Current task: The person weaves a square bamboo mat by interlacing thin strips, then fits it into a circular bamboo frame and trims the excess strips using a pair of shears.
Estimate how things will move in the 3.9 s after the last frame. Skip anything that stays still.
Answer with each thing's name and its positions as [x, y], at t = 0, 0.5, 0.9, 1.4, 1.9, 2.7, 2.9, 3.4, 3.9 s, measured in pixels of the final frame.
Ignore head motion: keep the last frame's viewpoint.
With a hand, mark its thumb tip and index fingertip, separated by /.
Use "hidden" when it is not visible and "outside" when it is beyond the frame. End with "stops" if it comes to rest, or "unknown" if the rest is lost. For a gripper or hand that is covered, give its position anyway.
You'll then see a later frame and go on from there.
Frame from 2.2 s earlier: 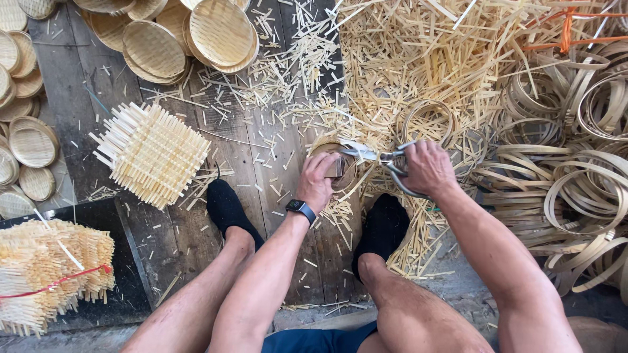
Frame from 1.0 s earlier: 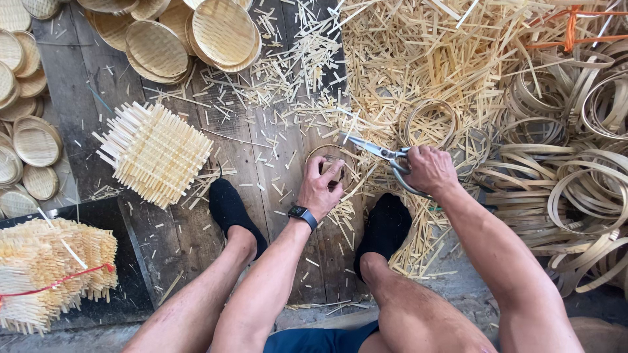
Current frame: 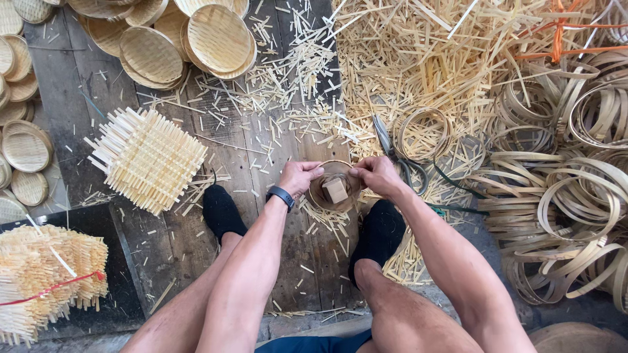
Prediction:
round wooden mold with block handle: [335, 187] [329, 184] [323, 188] [338, 192] [338, 186] [315, 178] [315, 179] hidden hidden
round woven bamboo tray: [335, 185] [329, 188] [324, 188] [331, 180] outside [222, 36] stops
square woven bamboo mat: [153, 162] [153, 162] [153, 162] [153, 162] [153, 162] [148, 158] [138, 164] [317, 177] [322, 177]
square woven bamboo mat: hidden hidden hidden hidden hidden hidden [145, 167] [193, 132] [193, 132]
left hand: [322, 171]/[321, 164] [307, 182]/[317, 184] [313, 201]/[317, 202] [325, 177]/[325, 169] [157, 82]/[184, 87] [170, 173]/[158, 154] [144, 168]/[135, 151] [315, 221]/[322, 205] [300, 184]/[296, 178]
right hand: [351, 171]/[352, 172] [354, 189]/[354, 191] [345, 192]/[349, 192] [327, 198]/[337, 193] [350, 190]/[343, 191] [331, 183]/[329, 189] [335, 182]/[333, 181] [341, 179]/[343, 169] [344, 176]/[348, 168]

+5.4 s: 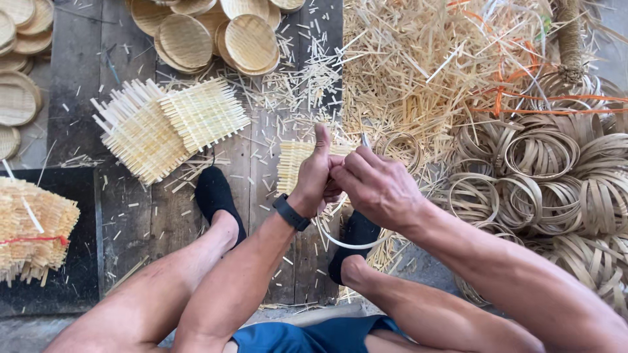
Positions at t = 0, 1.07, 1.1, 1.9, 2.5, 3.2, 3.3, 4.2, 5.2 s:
circular bamboo frame ring: [349, 221] [325, 171] [326, 171] [319, 167] [316, 172] [315, 172] [316, 173] [317, 173] [311, 168]
left hand: [314, 127]/[335, 177] [312, 145]/[311, 160] [312, 147]/[312, 162] [295, 159]/[294, 157] [292, 171]/[290, 165] [291, 172]/[288, 167] [290, 172]/[287, 166] [321, 148]/[317, 149] [312, 188]/[314, 187]
right hand: [347, 182]/[338, 171] [350, 139]/[360, 165] [348, 139]/[362, 165] [342, 165]/[346, 163] [339, 168]/[341, 164] [337, 168]/[341, 163] [337, 168]/[341, 162] [311, 193]/[306, 205] [402, 195]/[409, 194]

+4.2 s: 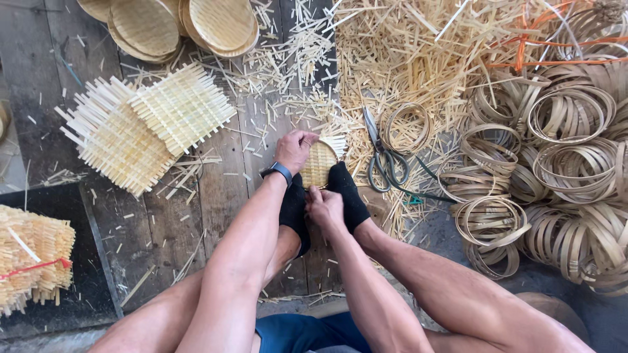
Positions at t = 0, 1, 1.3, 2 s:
metal shears: [379, 149] [379, 149] [409, 166] [458, 176]
left hand: [317, 136]/[313, 136] [310, 183]/[312, 183] [380, 207]/[385, 207] [381, 200]/[384, 193]
right hand: [310, 186]/[306, 199] [411, 184]/[418, 180] [384, 187]/[399, 176] [407, 190]/[423, 187]

